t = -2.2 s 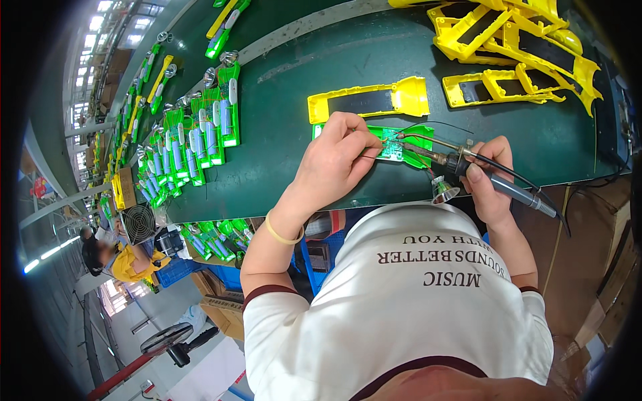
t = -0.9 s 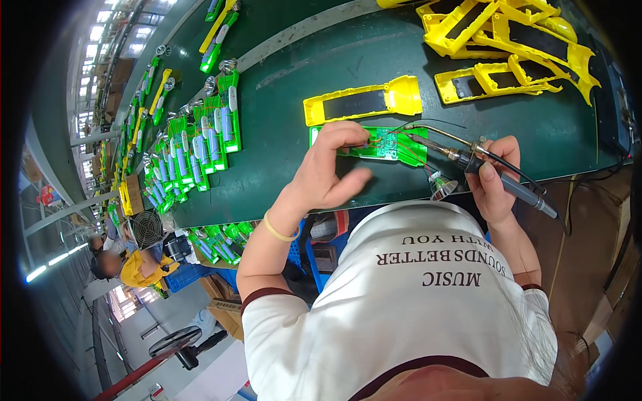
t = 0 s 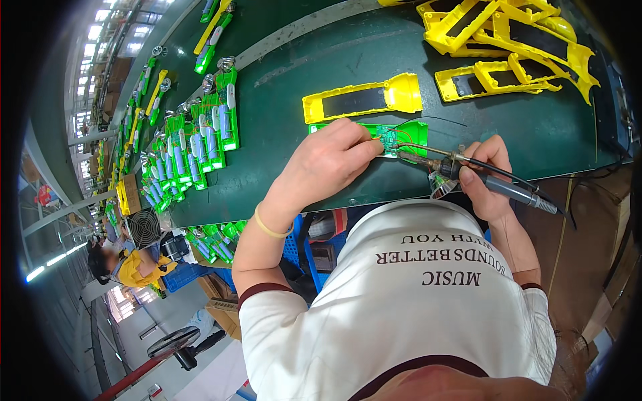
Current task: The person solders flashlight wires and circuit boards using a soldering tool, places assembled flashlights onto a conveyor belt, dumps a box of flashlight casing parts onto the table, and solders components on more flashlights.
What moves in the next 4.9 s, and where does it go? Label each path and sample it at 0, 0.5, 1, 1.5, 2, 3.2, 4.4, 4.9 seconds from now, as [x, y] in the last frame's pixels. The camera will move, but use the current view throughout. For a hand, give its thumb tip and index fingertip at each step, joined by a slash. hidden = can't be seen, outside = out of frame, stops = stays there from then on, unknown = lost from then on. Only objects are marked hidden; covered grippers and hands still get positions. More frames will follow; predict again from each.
soldering iron with solder feeder: [469, 175] [491, 166] [513, 157] [515, 155] [495, 156] [509, 129] [485, 124] [476, 150]
green flashlight body with circuit board: [379, 139] [380, 140] [386, 144] [391, 141] [369, 150] [372, 148] [358, 162] [361, 162]
yellow casing with solar panel: [362, 100] [362, 100] [362, 100] [362, 100] [375, 116] [389, 110] [365, 118] [381, 120]
left hand: [363, 156]/[376, 149] [365, 157]/[377, 148] [402, 140]/[403, 120] [397, 138]/[399, 129] [383, 129]/[382, 121] [392, 113]/[383, 109] [376, 138]/[374, 133] [374, 129]/[376, 126]
right hand: [460, 171]/[477, 165] [501, 168]/[500, 155] [531, 163]/[524, 150] [533, 161]/[524, 148] [505, 153]/[509, 147] [517, 120]/[522, 122] [489, 127]/[491, 114] [467, 152]/[486, 141]

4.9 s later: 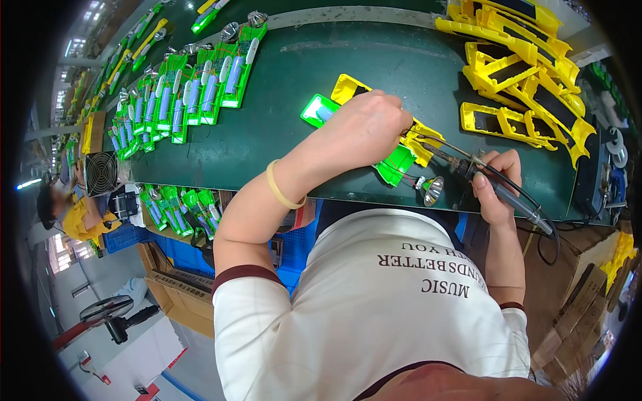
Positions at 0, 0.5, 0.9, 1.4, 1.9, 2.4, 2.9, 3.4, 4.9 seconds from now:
soldering iron with solder feeder: [481, 177] [472, 160] [505, 171] [467, 137] [466, 142] [465, 142] [465, 139] [435, 139] [492, 170]
green flashlight body with circuit board: [379, 157] [385, 159] [385, 160] [383, 162] [378, 168] outside stops
yellow casing with solar panel: [403, 125] [406, 124] [407, 125] [409, 131] [410, 136] [402, 128] [394, 120] [383, 114] [393, 126]
left hand: [395, 131]/[396, 129] [395, 130]/[396, 128] [395, 129]/[395, 128] [395, 133]/[396, 130] [393, 140]/[396, 136] [389, 137]/[388, 111] [393, 138]/[402, 132] [350, 106]/[353, 99] [347, 110]/[351, 107]
right hand: [475, 177]/[491, 172] [463, 162]/[483, 154] [505, 173]/[514, 167] [471, 140]/[478, 135] [471, 143]/[476, 140] [470, 144]/[475, 140] [470, 140]/[476, 137] [435, 141]/[449, 139] [499, 172]/[501, 168]

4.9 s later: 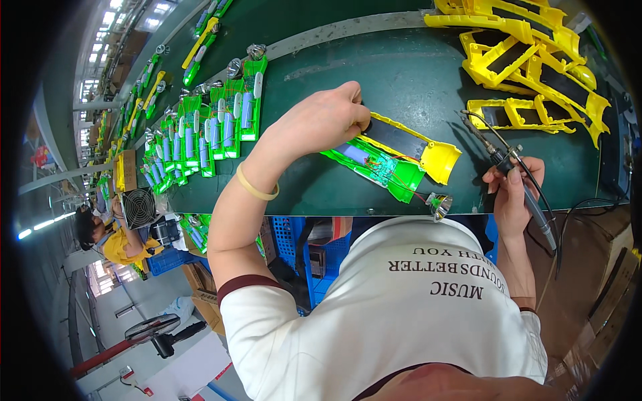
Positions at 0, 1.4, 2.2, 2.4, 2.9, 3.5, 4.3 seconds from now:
soldering iron with solder feeder: [507, 168] [514, 175] [564, 156] [565, 145] [567, 159] [467, 161] [461, 163]
yellow casing with solar panel: [399, 140] outside stops
green flashlight body with circuit board: hidden outside [479, 174] [486, 160] [370, 136] [382, 136] [381, 136]
yellow casing with solar panel: [513, 115] [513, 115] [513, 115] [504, 115] [377, 100] stops
left hand: [356, 130]/[359, 126] outside [435, 170]/[459, 135] [449, 171]/[470, 139] [341, 152]/[343, 108] [374, 147]/[375, 140] [372, 143]/[371, 136]
right hand: [513, 170]/[516, 165] [522, 180]/[521, 178] [578, 178]/[570, 148] [579, 167]/[566, 134] [582, 185]/[573, 155] [471, 160]/[486, 154] [452, 162]/[473, 160]

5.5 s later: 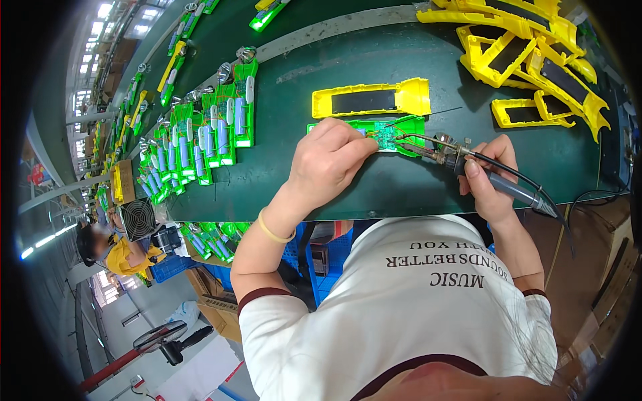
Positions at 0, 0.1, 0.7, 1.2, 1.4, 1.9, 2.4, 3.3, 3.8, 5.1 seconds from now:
soldering iron with solder feeder: [465, 166] [465, 167] [462, 168] [523, 156] [524, 158] [508, 156] [473, 153] [472, 125] [475, 126] [426, 146]
green flashlight body with circuit board: [375, 134] [375, 135] [377, 135] [391, 137] [397, 137] [381, 142] [376, 158] [376, 158] [394, 172] [358, 168]
yellow casing with solar panel: [371, 100] [371, 100] [371, 100] [371, 100] [371, 100] [375, 105] [384, 124] [389, 124] [410, 138] [379, 130]
left hand: [365, 149]/[372, 143] [364, 150]/[372, 145] [363, 150]/[374, 144] [407, 128]/[417, 98] [407, 135]/[415, 119] [387, 118]/[387, 114] [382, 134]/[384, 130] [384, 131]/[379, 129] [404, 148]/[402, 142] [349, 130]/[350, 126]
right hand: [466, 164]/[483, 162] [465, 165]/[482, 162] [462, 165]/[479, 163] [540, 165]/[534, 153] [540, 163]/[532, 151] [519, 160]/[519, 153] [467, 151]/[485, 149] [473, 127]/[481, 119] [473, 125]/[478, 118] [415, 145]/[437, 143]

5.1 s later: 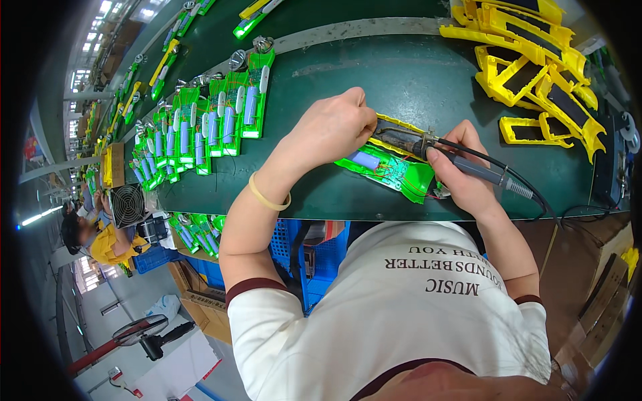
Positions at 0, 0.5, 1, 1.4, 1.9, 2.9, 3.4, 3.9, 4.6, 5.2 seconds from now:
soldering iron with solder feeder: [439, 155] [510, 175] [508, 177] [517, 179] [513, 181] [592, 145] [589, 164] [515, 185] [470, 189] [475, 187]
green flashlight body with circuit board: [379, 167] [379, 167] [379, 167] [387, 141] outside stops
yellow casing with solar panel: [393, 135] [409, 143] [405, 144] [395, 127] outside stops
green flashlight body with circuit board: hidden outside outside outside outside [496, 132] [391, 165] [391, 160] stops
yellow casing with solar panel: [518, 80] [518, 80] [518, 80] [518, 80] [518, 80] [488, 76] [403, 129] [398, 123] stops
left hand: [364, 132]/[365, 128] [363, 130]/[362, 129] [373, 124]/[382, 109] [351, 156]/[364, 126] outside [460, 143]/[486, 108] [332, 150]/[339, 122] [361, 170]/[369, 149] [385, 165]/[387, 158] [385, 164]/[387, 157]
right hand: [430, 153]/[449, 153] [513, 171]/[517, 171] [512, 176]/[516, 175] [525, 177]/[524, 174] [516, 183]/[520, 177] [604, 170]/[599, 146] [604, 197]/[597, 162] [528, 189]/[524, 179] [466, 188]/[481, 183] [474, 185]/[485, 181]

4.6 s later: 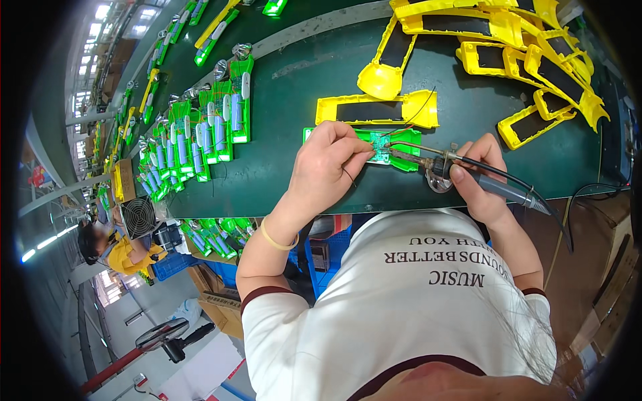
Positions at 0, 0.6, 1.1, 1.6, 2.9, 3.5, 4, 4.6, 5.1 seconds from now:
soldering iron with solder feeder: [456, 171] [461, 169] [469, 168] [463, 173] [474, 168] [520, 160] [516, 160] [480, 171] [476, 175]
green flashlight body with circuit board: [371, 147] [373, 147] [367, 147] [371, 147] [375, 148] [384, 148] [376, 148] [374, 167] [379, 170]
yellow casing with solar panel: [376, 110] [376, 110] [376, 110] [376, 110] [376, 110] [376, 110] [376, 110] [400, 134] [405, 137]
left hand: [366, 154]/[366, 148] [366, 153]/[366, 147] [347, 152]/[331, 126] [363, 160]/[369, 148] [361, 160]/[371, 154] [392, 125]/[392, 120] [389, 136]/[390, 129] [394, 151]/[397, 146] [395, 150]/[395, 145]
right hand: [451, 171]/[469, 164] [459, 167]/[473, 162] [469, 165]/[481, 160] [460, 169]/[474, 162] [477, 162]/[487, 161] [531, 155]/[528, 156] [532, 156]/[526, 157] [480, 168]/[495, 166] [470, 174]/[488, 170]

